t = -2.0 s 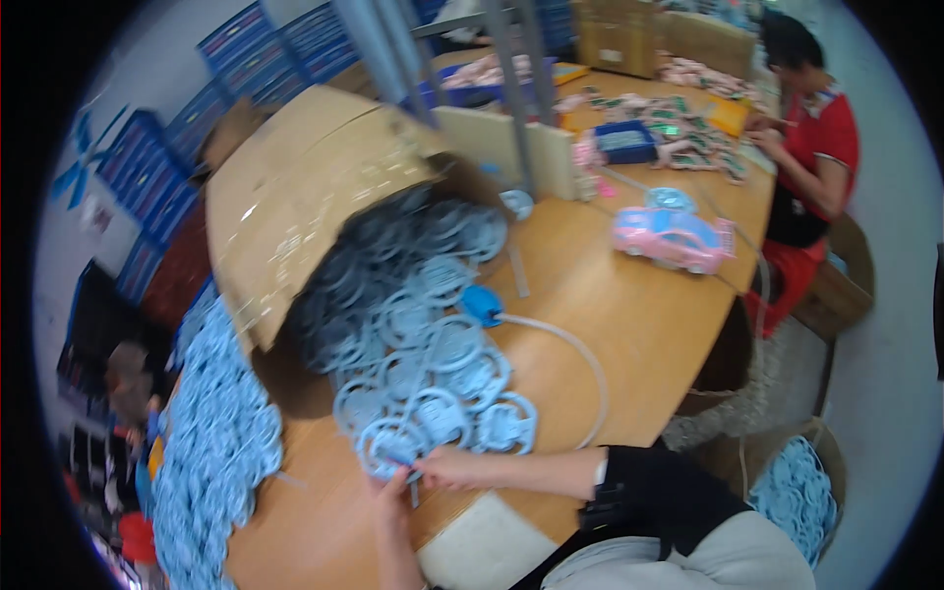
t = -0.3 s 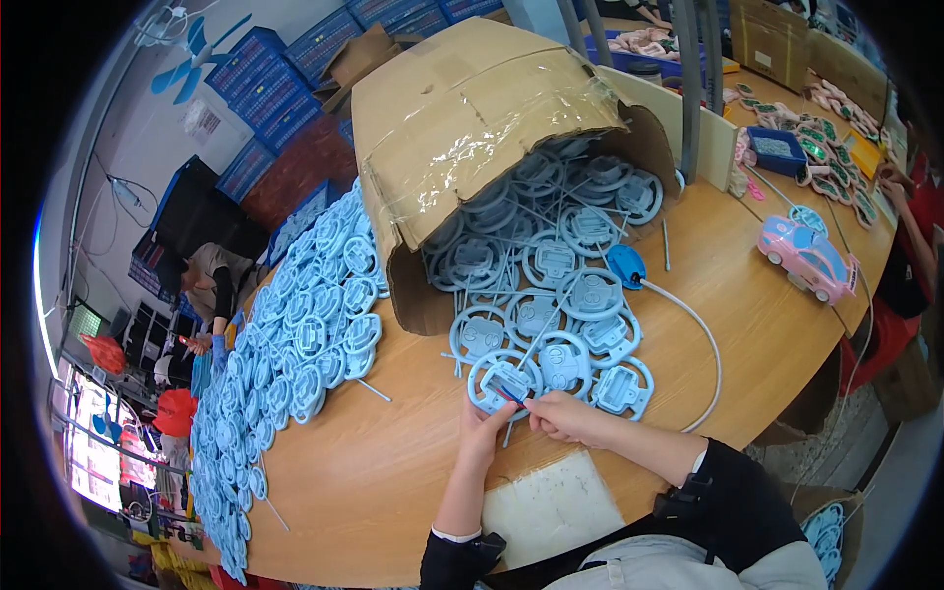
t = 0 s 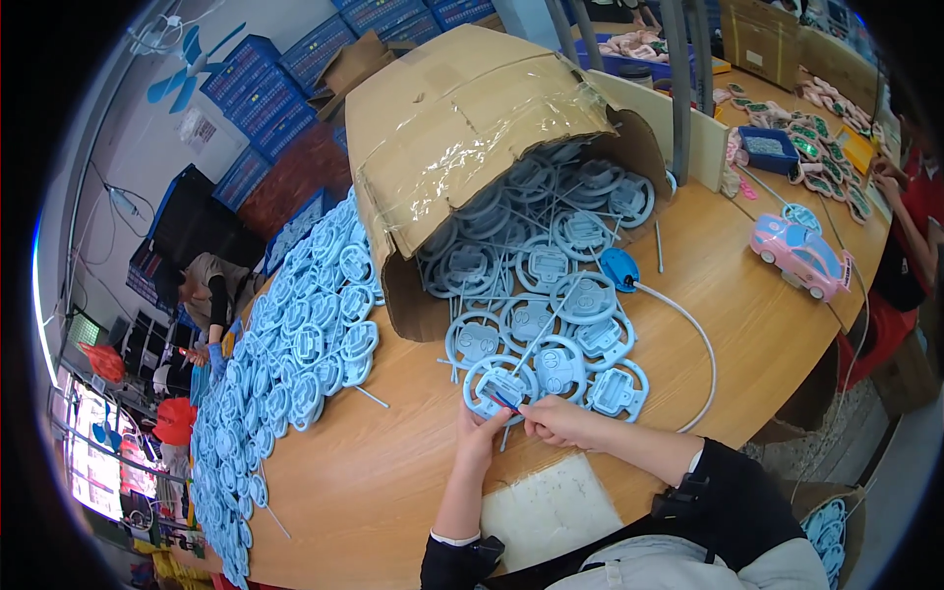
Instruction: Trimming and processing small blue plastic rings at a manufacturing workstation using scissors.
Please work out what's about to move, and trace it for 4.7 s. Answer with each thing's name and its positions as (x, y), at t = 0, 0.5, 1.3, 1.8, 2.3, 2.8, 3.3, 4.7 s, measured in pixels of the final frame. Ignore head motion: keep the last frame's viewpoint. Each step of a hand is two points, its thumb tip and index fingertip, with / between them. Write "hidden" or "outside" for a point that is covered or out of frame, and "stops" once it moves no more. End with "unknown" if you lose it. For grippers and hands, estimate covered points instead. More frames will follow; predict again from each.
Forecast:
light blue plastic steering-wheel ring with antenna: (500, 389) (499, 387) (485, 388) (379, 499) (300, 396) stops
light blue plastic steering-wheel ring with antenna: (475, 339) (475, 339) (475, 339) (475, 339) (475, 339) (475, 339) (481, 339) (493, 386)
thin black tool with red and blue prongs: (507, 404) (503, 402) (492, 409) (517, 430) (514, 432) (514, 389) (529, 385) (513, 404)
left hand: (510, 410)/(486, 384) (501, 406)/(478, 379) (489, 412)/(471, 386) (378, 506)/(376, 496) (277, 386)/(286, 387) (458, 399)/(446, 391) (521, 354)/(487, 319) (454, 380)/(497, 361)
right hand: (522, 408)/(534, 431) (512, 403)/(523, 430) (501, 408)/(514, 435) (532, 427)/(550, 447) (528, 426)/(547, 447) (530, 391)/(543, 416) (542, 382)/(553, 409) (528, 402)/(540, 428)

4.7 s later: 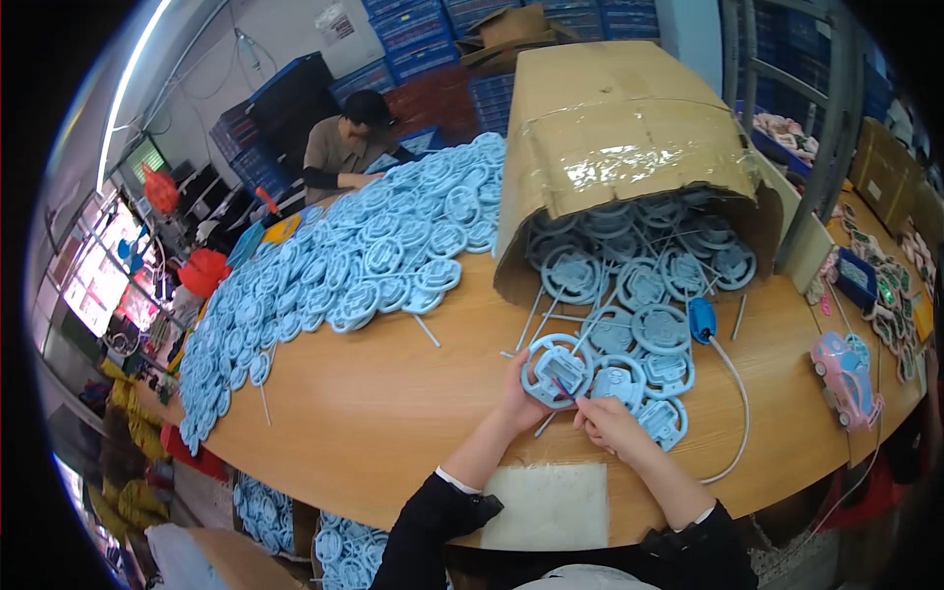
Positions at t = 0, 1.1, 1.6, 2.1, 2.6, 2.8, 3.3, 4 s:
left hand: (525, 349)/(568, 349) (529, 357)/(564, 363) (532, 359)/(543, 362) stops
right hand: (582, 398)/(581, 426) (584, 404)/(583, 432) (567, 400)/(565, 431) stops

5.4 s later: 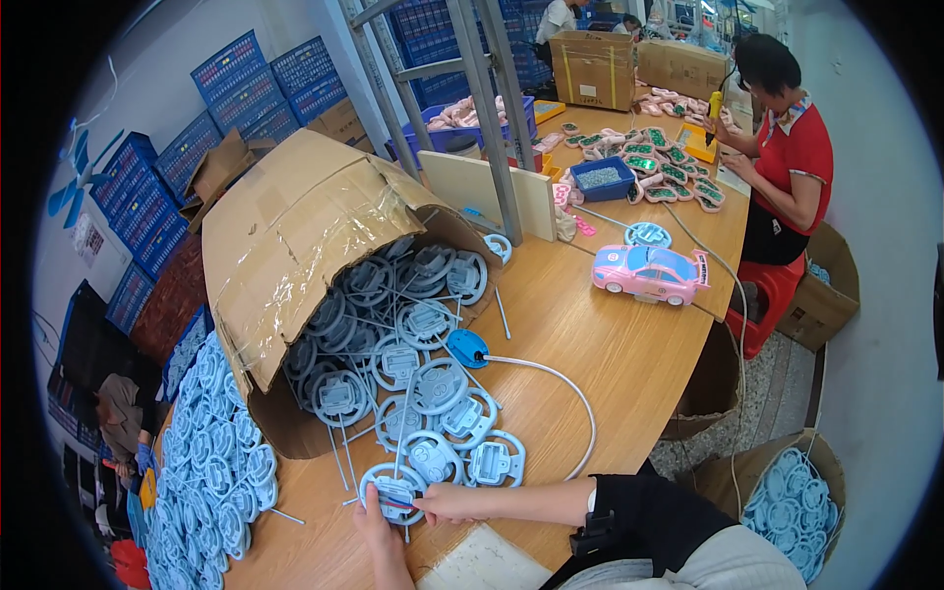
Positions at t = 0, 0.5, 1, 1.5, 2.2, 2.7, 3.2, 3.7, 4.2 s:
left hand: (371, 486)/(376, 484) (373, 487)/(378, 485) (372, 484)/(380, 479) (380, 483)/(385, 477) (364, 486)/(374, 482) (399, 510)/(369, 478) stops

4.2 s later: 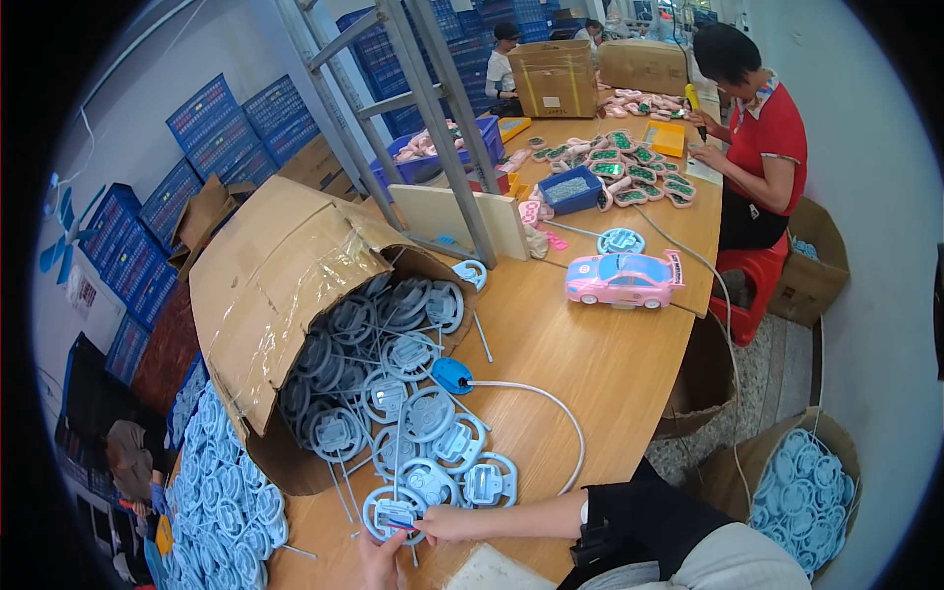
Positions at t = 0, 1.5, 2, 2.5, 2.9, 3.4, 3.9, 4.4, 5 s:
light blue plastic steering-wheel ring with antenna: (395, 515) (404, 510) (397, 513) (398, 513) (395, 515) (385, 527) outside (257, 563) (248, 570)
thin black tool with red and blue prongs: (406, 525) (419, 518) (410, 522) (411, 523) (415, 526) (414, 529) (424, 542) (430, 537) (403, 542)
left hand: (404, 534)/(387, 514) (416, 529)/(394, 508) (407, 533)/(389, 512) (409, 532)/(390, 513) (413, 529)/(393, 508) (402, 542)/(380, 524) outside (250, 561)/(246, 567) (415, 562)/(407, 553)
right hand: (413, 523)/(434, 541) (429, 518)/(450, 526) (421, 522)/(440, 529) (421, 523)/(442, 530) (424, 524)/(444, 529) (430, 528)/(452, 536) (440, 537)/(463, 544) (443, 545)/(458, 546) (429, 549)/(423, 541)

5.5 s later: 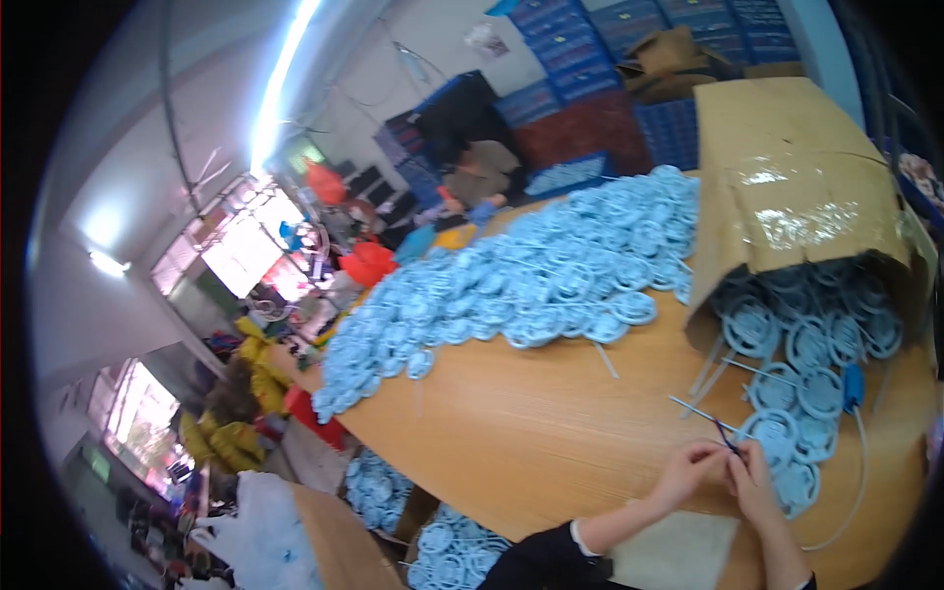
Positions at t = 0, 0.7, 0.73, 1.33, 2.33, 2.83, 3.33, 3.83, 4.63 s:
thin black tool with red and blue prongs: (729, 442) (718, 434) (717, 435) (723, 435) (692, 464) (680, 455) (679, 458) (711, 466) (717, 457)
left hand: (721, 455)/(724, 453) (722, 450)/(724, 450) (723, 451)/(725, 451) (719, 456)/(722, 457) (701, 477)/(702, 467) (690, 459)/(691, 443) (728, 467)/(732, 457) (705, 474)/(706, 472) (713, 474)/(719, 468)
right hand: (731, 460)/(731, 457) (731, 455)/(732, 454) (731, 455)/(733, 454) (739, 455)/(738, 451) (710, 474)/(711, 483) (704, 475)/(706, 473) (698, 476)/(698, 479) (728, 480)/(724, 485) (731, 465)/(723, 477)

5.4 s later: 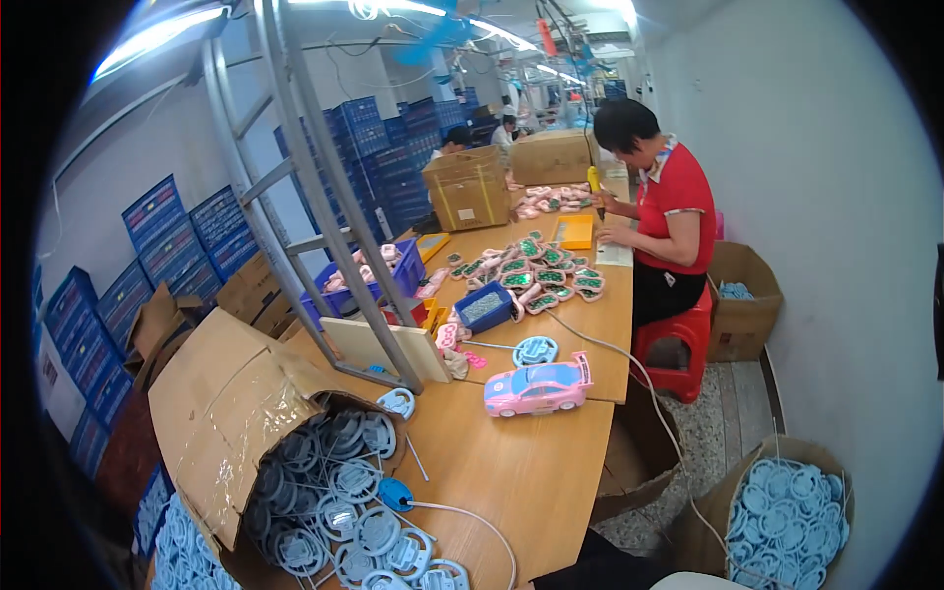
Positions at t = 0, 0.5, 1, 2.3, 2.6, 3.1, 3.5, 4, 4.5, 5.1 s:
thin black tool with red and blue prongs: hidden hidden hidden outside outside outside (353, 588) outside outside outside
left hand: outside outside outside outside outside outside outside/(391, 576) outside outside outside
right hand: outside outside outside outside outside outside (371, 583)/outside (365, 589)/outside outside outside

